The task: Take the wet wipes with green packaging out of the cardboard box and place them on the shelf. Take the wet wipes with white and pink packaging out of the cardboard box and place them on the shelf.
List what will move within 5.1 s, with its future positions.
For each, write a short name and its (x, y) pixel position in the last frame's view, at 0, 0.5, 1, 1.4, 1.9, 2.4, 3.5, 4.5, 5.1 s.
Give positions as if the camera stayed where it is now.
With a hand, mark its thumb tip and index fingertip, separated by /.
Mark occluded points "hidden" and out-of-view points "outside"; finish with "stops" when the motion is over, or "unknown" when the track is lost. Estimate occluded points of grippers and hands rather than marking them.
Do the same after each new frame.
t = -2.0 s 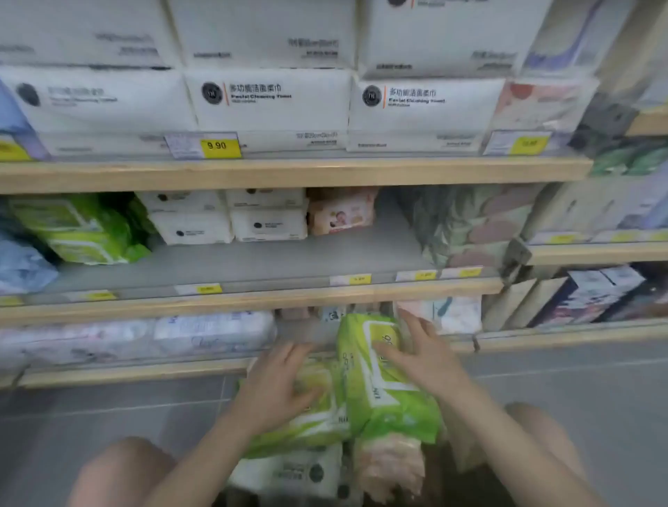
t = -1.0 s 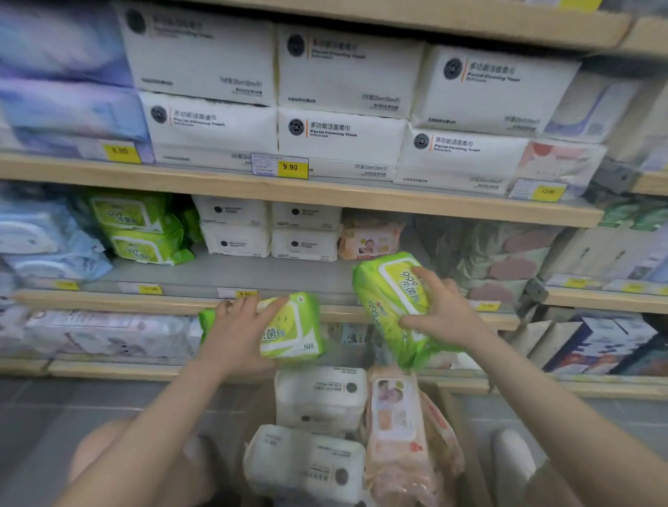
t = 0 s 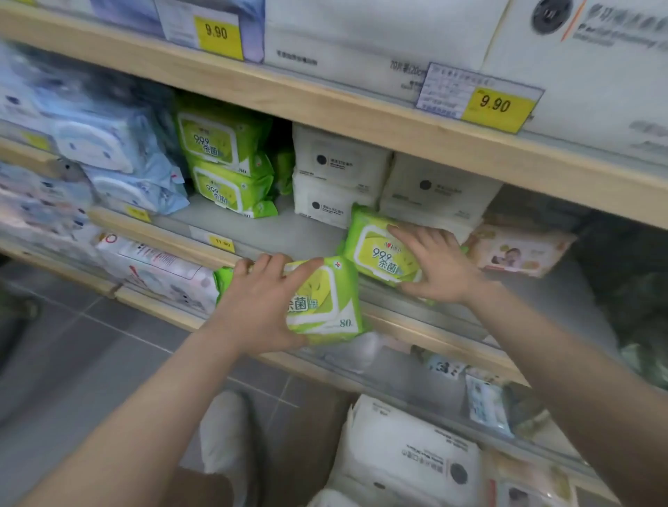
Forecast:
green wet wipes pack: (395, 249) (348, 248) (217, 207) (201, 201) (201, 212) stops
green wet wipes pack: (295, 300) (237, 298) (153, 290) (168, 287) (231, 282) (263, 249) (182, 152) stops
pink baby wipes pack: (527, 483) hidden hidden hidden hidden hidden hidden outside outside
left hand: (312, 341)/(316, 258) (255, 341)/(250, 255) (169, 324)/(165, 250) (180, 318)/(177, 247) (235, 330)/(242, 245) (228, 257)/(149, 193) (159, 175)/(133, 174) outside outside
right hand: (396, 284)/(392, 224) (360, 274)/(371, 226) (226, 223)/(243, 186) (214, 226)/(232, 178) (242, 291)/(290, 232) (274, 273)/(323, 214) (266, 208)/(291, 171) outside outside

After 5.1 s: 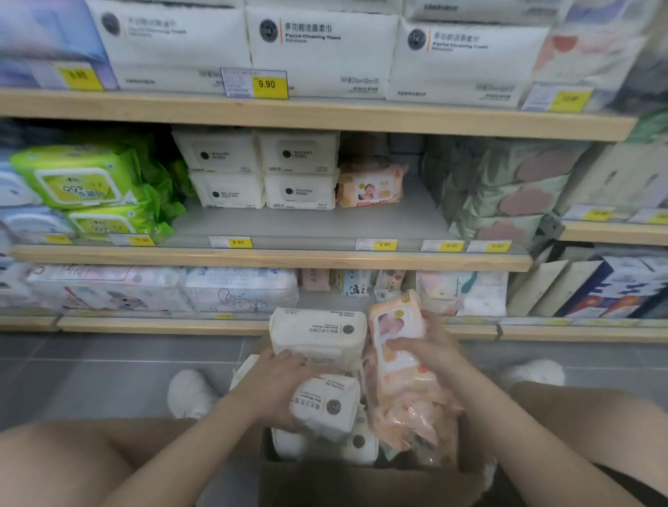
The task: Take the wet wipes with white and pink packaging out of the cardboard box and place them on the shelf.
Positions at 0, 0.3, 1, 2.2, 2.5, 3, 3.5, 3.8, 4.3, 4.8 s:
white wet wipes pack: (303, 397) (281, 322) (269, 243) (268, 241) (251, 189) (243, 213) (225, 201) (220, 199) stops
pink baby wipes pack: (400, 343) (423, 297) (378, 195) stops
pink baby wipes pack: (407, 416) (407, 416) (407, 416) (407, 416) (407, 416) (407, 416) (407, 416) (407, 416) (407, 416) (398, 395)
left hand: (316, 430)/(333, 363) (286, 352)/(302, 288) (277, 260)/(287, 212) (277, 252)/(283, 206) (249, 193)/(196, 153) (212, 208)/(199, 196) (193, 245)/(171, 238) (194, 244)/(171, 241) (246, 272)/(236, 245) (326, 353)/(322, 316)
right hand: (389, 346)/(413, 313) (407, 305)/(426, 257) (371, 208)/(368, 171) (291, 251)/(286, 217) (273, 200)/(276, 171) (258, 211)/(260, 190) (238, 211)/(224, 186) (233, 206)/(220, 182) (274, 244)/(264, 219) (375, 359)/(383, 321)

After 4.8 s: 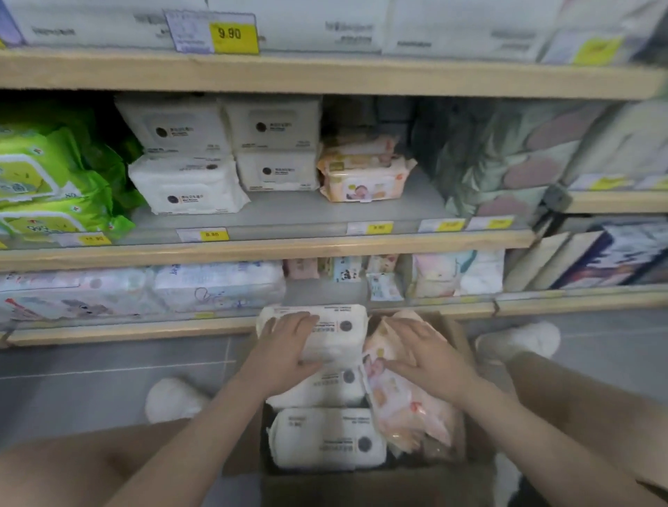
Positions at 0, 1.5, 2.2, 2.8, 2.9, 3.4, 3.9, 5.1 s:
white wet wipes pack: (313, 332) (279, 281) (260, 247) (278, 251) (279, 253) (278, 201) (282, 199) (268, 182)
pink baby wipes pack: (402, 387) (423, 309) (368, 197) (371, 188) (371, 188) (371, 188) (371, 188) (360, 188)
left hand: (327, 358)/(319, 314) (304, 305)/(310, 236) (276, 253)/(285, 192) (288, 259)/(286, 188) (290, 263)/(279, 191) (222, 190)/(221, 185) (228, 185)/(231, 178) (325, 175)/(314, 149)
right hand: (382, 362)/(387, 316) (416, 327)/(422, 266) (368, 212)/(353, 176) (301, 253)/(291, 189) (296, 255)/(287, 199) (278, 200)/(287, 150) (285, 205)/(291, 165) (345, 168)/(351, 149)

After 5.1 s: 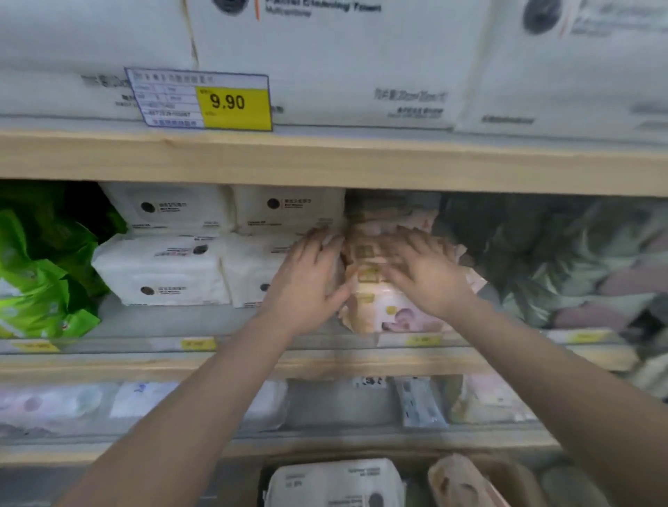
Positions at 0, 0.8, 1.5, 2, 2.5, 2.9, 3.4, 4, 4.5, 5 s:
pink baby wipes pack: (464, 484) (464, 484) (464, 484) outside outside outside outside outside outside outside
left hand: (354, 277)/(339, 237) (411, 266)/(399, 240) (426, 396)/(406, 350) outside (463, 492)/(445, 459) outside outside/(434, 492) outside outside/(378, 455) outside
right hand: (380, 265)/(386, 235) (435, 259)/(434, 249) (462, 369)/(467, 335) outside/(503, 493) outside outside outside outside outside outside

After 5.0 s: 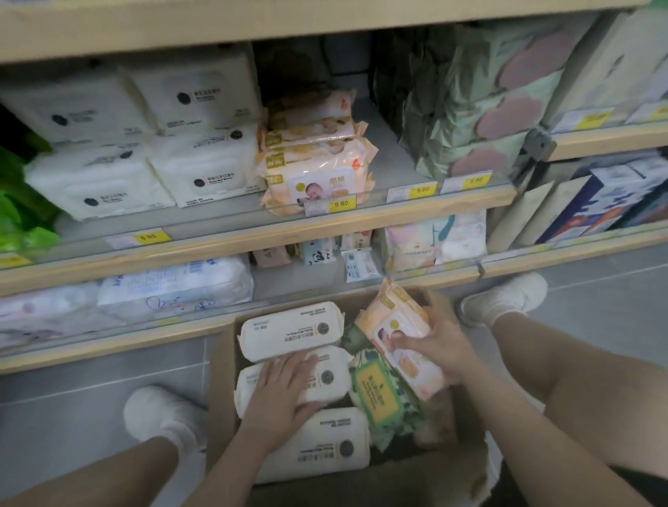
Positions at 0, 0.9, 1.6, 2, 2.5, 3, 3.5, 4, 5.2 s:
pink baby wipes pack: (405, 338) (404, 341) (287, 118) (291, 111) (295, 107) stops
white wet wipes pack: (292, 382) (288, 379) (148, 244) (149, 230) (152, 232) (161, 240) (154, 214) (72, 119) (63, 128)
left hand: (323, 401)/(314, 360) (315, 408)/(318, 332) (177, 273)/(158, 191) (164, 259)/(144, 175) (169, 260)/(147, 176) (179, 265)/(162, 180) (123, 226)/(15, 198) (13, 130)/(4, 128) (54, 186)/(11, 163)
right hand: (390, 341)/(409, 319) (387, 345)/(408, 311) (284, 142)/(298, 76) (291, 137)/(270, 81) (298, 135)/(269, 74) (201, 251)/(171, 167) (171, 220)/(181, 165) (78, 129)/(106, 70) (115, 157)/(133, 106)

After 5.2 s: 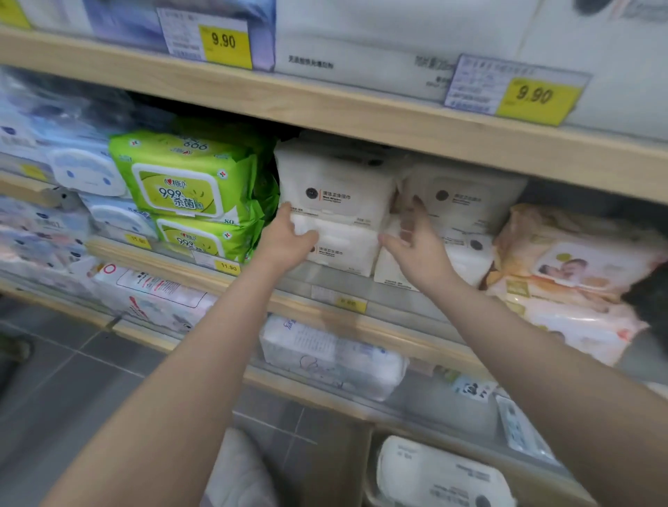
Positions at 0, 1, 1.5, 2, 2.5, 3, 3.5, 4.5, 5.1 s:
white wet wipes pack: hidden outside outside outside outside outside (578, 439) (313, 252) (312, 262)
white wet wipes pack: (444, 476) (444, 476) (444, 476) (436, 488) (417, 486) (436, 488) (337, 379) (239, 350) (299, 363)
left hand: (312, 232)/(290, 200) outside outside outside/(440, 438) outside/(439, 459) outside/(461, 458) (319, 446)/(351, 349) (199, 397)/(221, 315) (270, 418)/(299, 333)
right hand: (380, 231)/(413, 194) outside outside outside outside outside (552, 465)/(574, 346) (310, 266)/(309, 225) (315, 435)/(309, 328)

